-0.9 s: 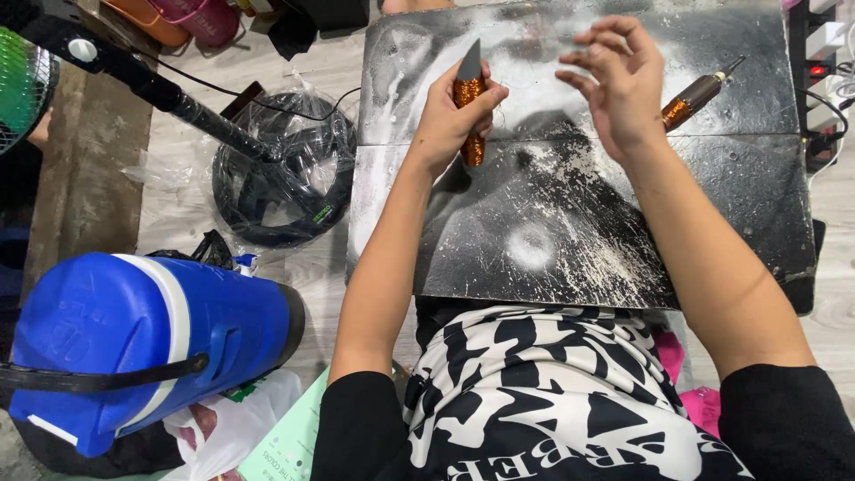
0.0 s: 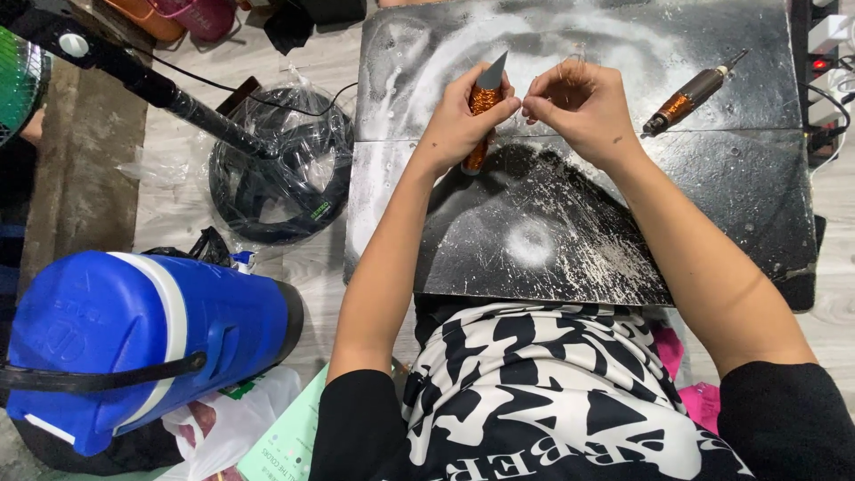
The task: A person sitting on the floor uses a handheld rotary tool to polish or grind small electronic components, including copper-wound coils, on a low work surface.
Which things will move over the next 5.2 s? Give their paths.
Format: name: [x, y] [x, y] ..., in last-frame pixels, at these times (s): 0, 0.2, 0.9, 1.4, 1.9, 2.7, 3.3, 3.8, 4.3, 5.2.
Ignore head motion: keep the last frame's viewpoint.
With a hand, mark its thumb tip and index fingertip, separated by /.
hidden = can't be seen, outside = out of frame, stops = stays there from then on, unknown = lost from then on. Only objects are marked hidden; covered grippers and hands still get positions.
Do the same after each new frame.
gray tube wound with copper coil: [484, 111] [485, 110] [489, 98] [485, 97] [483, 102] [486, 100] [478, 93] [469, 97] [471, 101] [486, 106]
thin tangled copper wire: [569, 84] [570, 84] [567, 74] [574, 88] [583, 95] [571, 107] [585, 113] [587, 122] [580, 128] [587, 137]
left hand: [519, 105]/[510, 94] [519, 106]/[509, 92] [520, 101]/[509, 74] [524, 103]/[512, 76] [524, 108]/[510, 86] [527, 105]/[513, 86] [522, 96]/[506, 78] [511, 91]/[493, 75] [515, 97]/[499, 76] [512, 107]/[513, 89]
right hand: [526, 106]/[532, 97] [526, 111]/[537, 100] [531, 103]/[530, 101] [525, 107]/[528, 99] [521, 120]/[529, 108] [515, 123]/[530, 117] [528, 100]/[544, 97] [539, 91]/[542, 78] [529, 99]/[532, 97] [537, 99]/[538, 95]

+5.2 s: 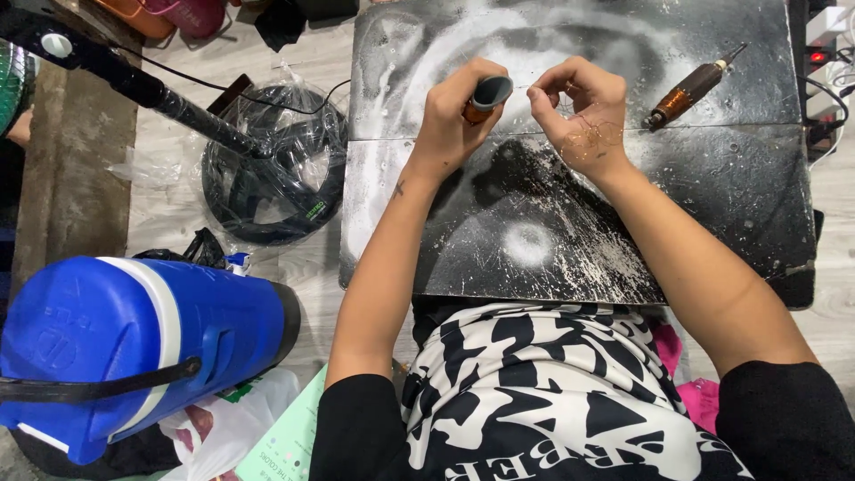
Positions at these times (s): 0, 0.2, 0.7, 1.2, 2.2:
thin tangled copper wire: [585, 134] [588, 133] [593, 125] [606, 102] [607, 58]

